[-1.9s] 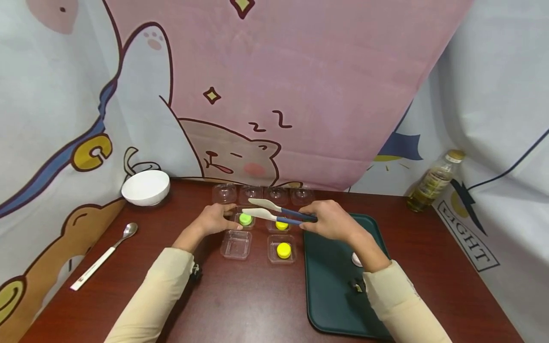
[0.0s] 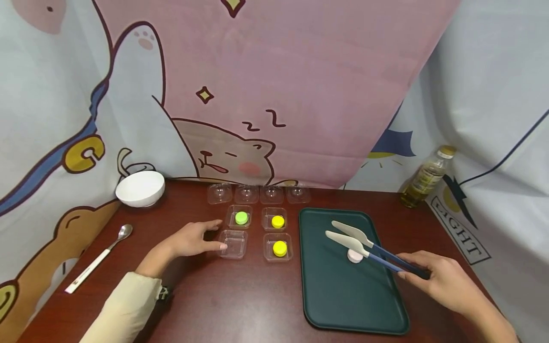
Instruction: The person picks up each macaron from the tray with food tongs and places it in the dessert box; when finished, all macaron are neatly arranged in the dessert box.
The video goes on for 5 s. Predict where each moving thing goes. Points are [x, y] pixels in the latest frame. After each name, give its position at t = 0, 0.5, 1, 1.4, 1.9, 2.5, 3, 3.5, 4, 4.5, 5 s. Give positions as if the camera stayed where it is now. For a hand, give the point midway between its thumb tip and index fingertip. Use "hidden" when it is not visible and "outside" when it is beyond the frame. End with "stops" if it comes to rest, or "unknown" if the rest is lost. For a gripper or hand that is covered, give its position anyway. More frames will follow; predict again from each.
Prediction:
blue and white food tongs: [378, 254] [389, 268] [394, 274] [393, 275] [393, 276] [378, 255] [347, 234] [312, 225] [281, 237] [271, 242] [268, 246]
pale pink macaron: [354, 255] [354, 255] [354, 252] [354, 252] [353, 252] [338, 234] [306, 218] [272, 213] [244, 231] [235, 239] [233, 244]
left hand: [230, 233] [230, 242] stops
right hand: [403, 267] [415, 285] [421, 292] [421, 293] [421, 292] [404, 269] [373, 244] [338, 232] [306, 241] [293, 246] [289, 250]

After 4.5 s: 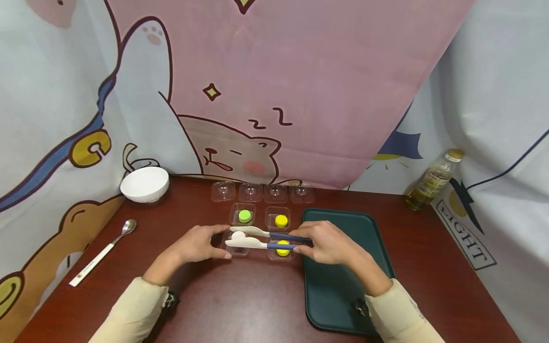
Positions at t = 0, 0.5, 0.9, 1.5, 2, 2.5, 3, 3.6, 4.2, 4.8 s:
blue and white food tongs: [274, 241] [271, 246] [271, 245] [272, 245] [280, 242] [326, 221] [370, 218] [407, 221] [410, 230] [409, 237]
right hand: [297, 246] [293, 250] [293, 250] [294, 251] [304, 247] [350, 229] [394, 230] [424, 232] [429, 239] [422, 246]

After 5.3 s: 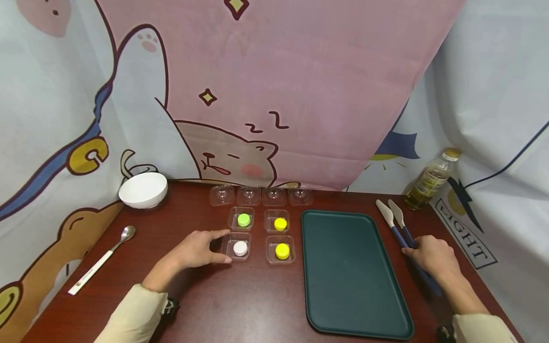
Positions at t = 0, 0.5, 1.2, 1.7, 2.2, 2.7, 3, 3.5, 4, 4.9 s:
right hand: [418, 249] [416, 250] [417, 243] [398, 217] [357, 203] [334, 197] [328, 196] [322, 196] [318, 197] [317, 198]

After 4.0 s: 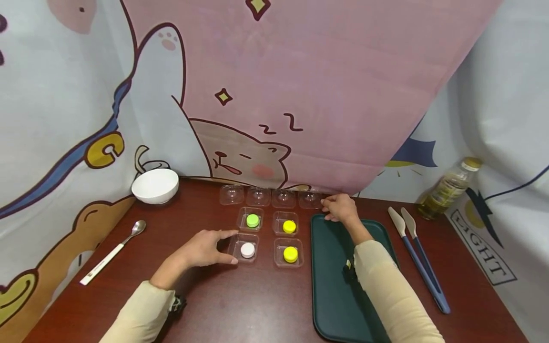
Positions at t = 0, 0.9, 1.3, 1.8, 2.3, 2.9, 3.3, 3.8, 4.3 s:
clear plastic domed lid: [311, 200] [310, 200] [311, 201] [318, 201] [316, 201] [301, 206] [284, 213] [278, 216] [270, 213]
left hand: [243, 247] [243, 247] [243, 247] [243, 246] [243, 247] [244, 247] [243, 247] [241, 244] [250, 220]
right hand: [329, 201] [327, 202] [330, 201] [338, 200] [337, 200] [322, 206] [305, 213] [300, 216] [289, 213]

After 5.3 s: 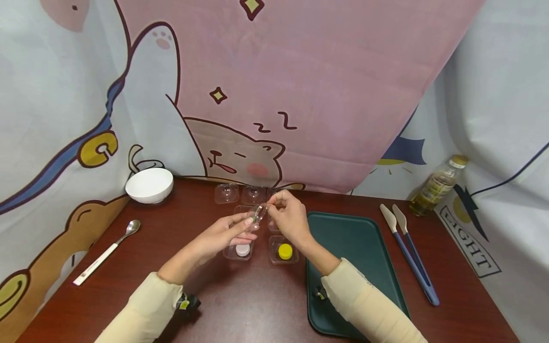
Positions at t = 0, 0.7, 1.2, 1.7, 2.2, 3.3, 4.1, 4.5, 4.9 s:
clear plastic domed lid: [258, 216] [255, 221] [246, 227] [244, 234] [242, 242] stops
left hand: [258, 218] [257, 223] [247, 225] [245, 232] [243, 239] [241, 245] [241, 246] [242, 246] [241, 241]
right hand: [273, 205] [271, 213] [265, 222] [257, 235] [253, 244] [253, 247] [254, 248] [254, 248] [256, 244]

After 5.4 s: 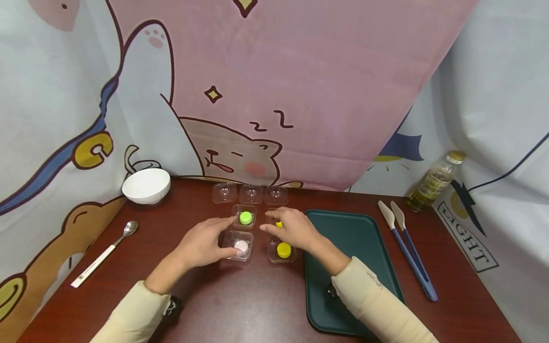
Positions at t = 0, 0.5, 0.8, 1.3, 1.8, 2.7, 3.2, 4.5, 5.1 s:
clear plastic domed lid: [276, 195] [276, 195] [276, 195] [276, 195] [276, 195] [277, 195] [278, 193] [286, 198] [286, 208]
left hand: [245, 235] [265, 239] [273, 243] [279, 250] stops
right hand: [269, 222] [290, 197] [299, 192] [301, 194] [299, 196] [293, 199] [293, 197] [304, 199] [306, 211]

